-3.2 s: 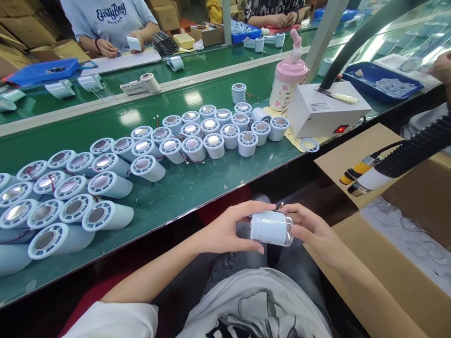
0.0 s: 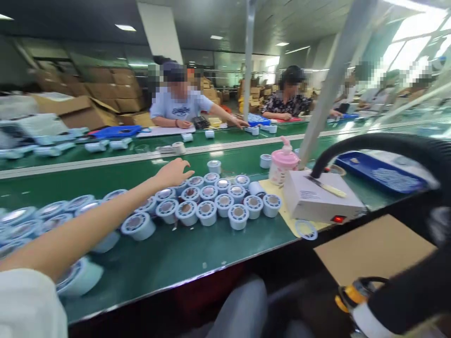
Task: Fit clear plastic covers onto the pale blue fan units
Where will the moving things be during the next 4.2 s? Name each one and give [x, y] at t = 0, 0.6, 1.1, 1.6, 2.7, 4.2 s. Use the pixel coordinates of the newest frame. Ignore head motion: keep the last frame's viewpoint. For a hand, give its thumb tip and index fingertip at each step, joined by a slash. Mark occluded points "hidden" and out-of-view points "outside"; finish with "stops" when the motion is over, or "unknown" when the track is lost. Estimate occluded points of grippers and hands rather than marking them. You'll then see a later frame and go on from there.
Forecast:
pale blue fan unit: [138, 225] [135, 268] outside outside outside outside

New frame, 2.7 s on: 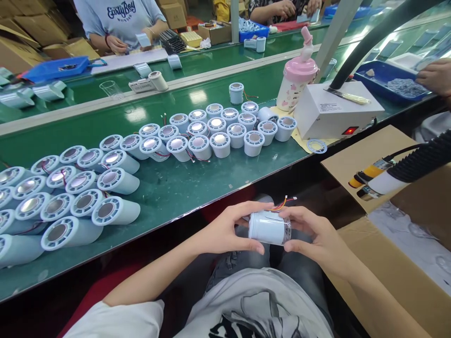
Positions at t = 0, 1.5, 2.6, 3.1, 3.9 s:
pale blue fan unit: [266, 228] [268, 233] [268, 232] [268, 229] [277, 242]
clear plastic cover: [283, 231] [287, 237] [287, 235] [283, 232] [294, 246]
right hand: [281, 243]/[278, 219] [289, 228]/[284, 223] [281, 213]/[269, 248] [280, 246]/[276, 216] [287, 264]/[288, 227]

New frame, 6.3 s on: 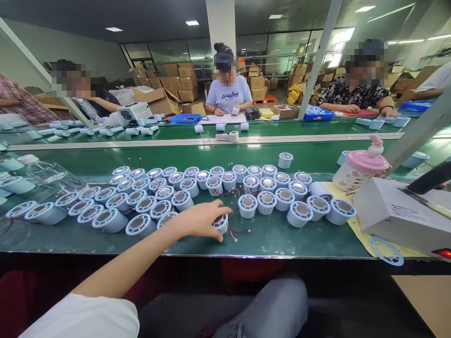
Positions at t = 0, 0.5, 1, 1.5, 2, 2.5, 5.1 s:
pale blue fan unit: [220, 223] [266, 327] [301, 318] [306, 322] [307, 333] [307, 335] [310, 165]
clear plastic cover: hidden [301, 298] [319, 337] outside outside outside hidden
left hand: [223, 238]/[231, 215] [283, 315]/[282, 326] outside/[316, 310] outside/[315, 298] outside/[324, 311] outside/[322, 315] unknown

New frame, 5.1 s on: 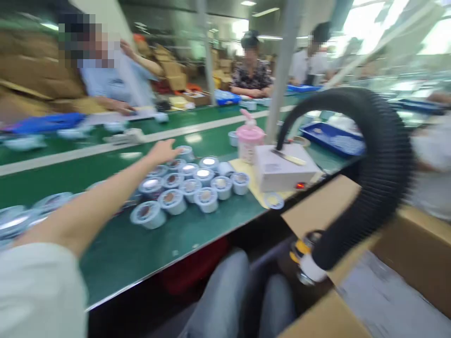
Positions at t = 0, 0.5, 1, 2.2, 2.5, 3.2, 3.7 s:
pale blue fan unit: [148, 215] [147, 220] [173, 304] [184, 337] outside outside outside
clear plastic cover: hidden hidden outside [236, 316] [219, 337] outside outside

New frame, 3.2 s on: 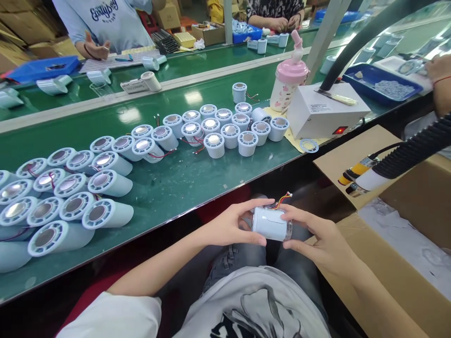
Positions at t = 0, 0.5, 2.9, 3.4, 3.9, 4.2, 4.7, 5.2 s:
pale blue fan unit: [269, 223] [275, 229] [248, 85] [248, 85] [248, 85] [248, 85] [248, 85] hidden
pale blue fan unit: hidden hidden [148, 242] [219, 245] [237, 228] [243, 227] [248, 234] [251, 237]
clear plastic cover: hidden hidden hidden [244, 215] [253, 229] [258, 229] [265, 235] [268, 237]
left hand: [269, 247]/[275, 202] [271, 258]/[284, 207] [141, 240]/[145, 232] [233, 241]/[233, 238] [245, 256]/[246, 214] [246, 249]/[248, 209] [247, 268]/[253, 211] [247, 269]/[256, 215]

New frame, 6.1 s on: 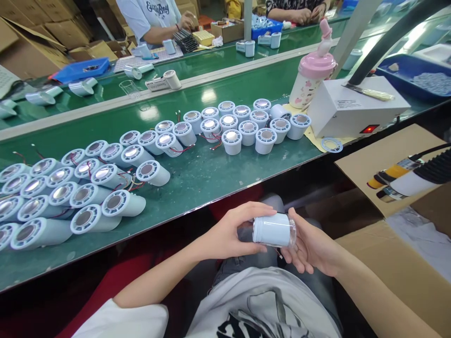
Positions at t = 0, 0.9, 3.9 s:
pale blue fan unit: [271, 230] [336, 205] [194, 95]
clear plastic cover: [290, 234] [351, 224] hidden
pale blue fan unit: [123, 204] hidden [208, 243]
left hand: [268, 257]/[277, 214] [344, 206]/[344, 179] [206, 217]/[213, 230]
right hand: [283, 210]/[274, 243] [327, 220]/[349, 209] unknown

